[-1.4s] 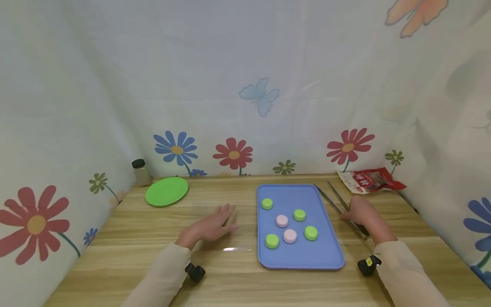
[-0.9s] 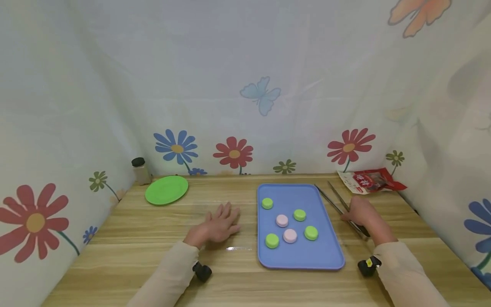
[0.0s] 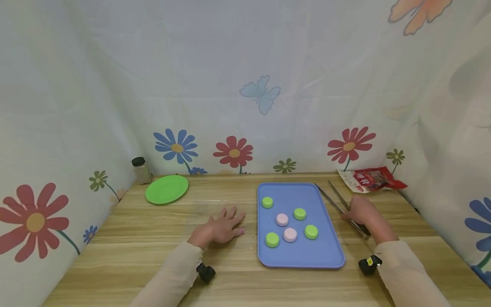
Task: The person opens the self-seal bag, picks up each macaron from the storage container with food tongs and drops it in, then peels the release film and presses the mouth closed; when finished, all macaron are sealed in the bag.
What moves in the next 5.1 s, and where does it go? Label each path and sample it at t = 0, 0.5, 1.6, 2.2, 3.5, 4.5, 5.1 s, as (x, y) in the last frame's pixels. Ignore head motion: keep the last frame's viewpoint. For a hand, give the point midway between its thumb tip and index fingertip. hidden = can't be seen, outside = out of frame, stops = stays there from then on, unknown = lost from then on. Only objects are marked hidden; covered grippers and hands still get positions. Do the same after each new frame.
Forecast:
clear self-seal plastic bag: (219, 224) (220, 224) (222, 223) (222, 223) (221, 222) (218, 216) (219, 212)
left hand: (240, 220) (242, 220) (247, 220) (247, 221) (246, 216) (244, 208) (247, 211)

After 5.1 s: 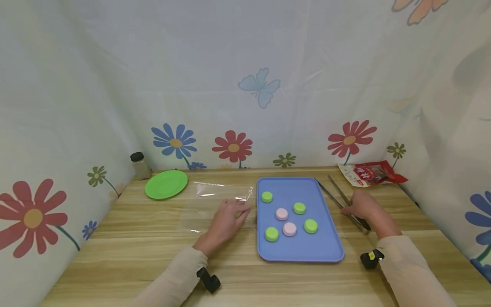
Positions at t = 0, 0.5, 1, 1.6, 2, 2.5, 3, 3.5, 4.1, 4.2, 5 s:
clear self-seal plastic bag: (218, 207) (215, 215) (218, 220) (222, 219) (221, 219) (222, 219) (221, 218) (222, 213) (222, 209) stops
left hand: (246, 207) (241, 205) (230, 212) (241, 212) (244, 215) (244, 212) (244, 212) (244, 209) stops

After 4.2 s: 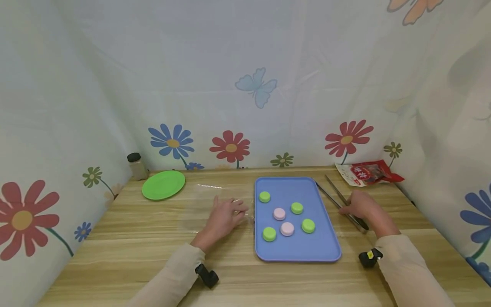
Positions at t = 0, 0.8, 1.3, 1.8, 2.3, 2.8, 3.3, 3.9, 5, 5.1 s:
metal food tongs: (341, 203) (341, 203) (343, 196) (332, 185) (307, 195) (299, 200) (293, 201) (270, 205) (262, 203) (260, 204)
green macaron: (265, 197) (265, 197) (265, 197) (265, 197) (265, 197) (265, 197) (258, 200) (235, 207) hidden hidden
right hand: (337, 211) (337, 211) (346, 206) (330, 192) (310, 201) (304, 203) (298, 202) (276, 207) (267, 206) (266, 207)

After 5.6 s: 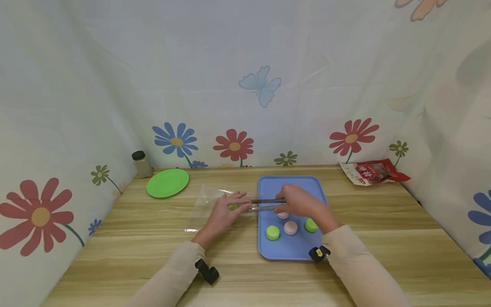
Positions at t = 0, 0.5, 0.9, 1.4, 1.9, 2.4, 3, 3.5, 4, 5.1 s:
clear self-seal plastic bag: (224, 207) (224, 205) (223, 200) stops
metal food tongs: (263, 204) (260, 202) (264, 195) (256, 203) (252, 203) (254, 200) (244, 199) (243, 200) (239, 199) (249, 202)
green macaron: (232, 206) (231, 204) (231, 202) (229, 202) (227, 201) (225, 201) (210, 200) (210, 202) (208, 203) hidden
left hand: (245, 202) (246, 201) (241, 196) stops
right hand: (270, 206) (265, 204) (269, 202) (262, 204) (255, 206) (259, 205) (249, 201) (249, 204) (244, 201) (259, 206)

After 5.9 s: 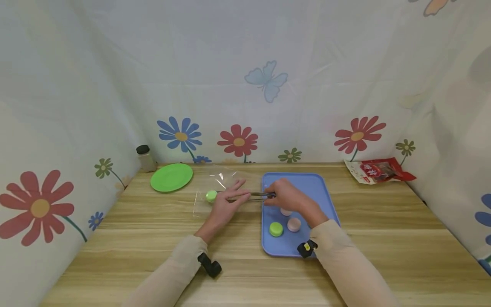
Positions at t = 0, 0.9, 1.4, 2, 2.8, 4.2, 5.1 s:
metal food tongs: (247, 196) (248, 199) (246, 199) (246, 198) (308, 194) (340, 202) (332, 200)
green macaron: (305, 204) (305, 204) (305, 204) (305, 204) (305, 204) (300, 200) (291, 198)
right hand: (258, 199) (257, 202) (255, 202) (254, 200) (320, 198) (350, 205) (340, 202)

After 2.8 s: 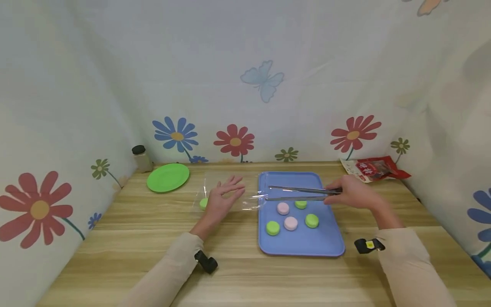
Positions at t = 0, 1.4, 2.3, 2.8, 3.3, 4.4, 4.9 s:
metal food tongs: (305, 194) (336, 201) (328, 199) (327, 201) (326, 198) (321, 197) (322, 198)
green macaron: (301, 204) (297, 199) (288, 197) stops
right hand: (316, 197) (346, 203) (336, 201) (335, 204) (334, 203) (328, 202) (328, 203)

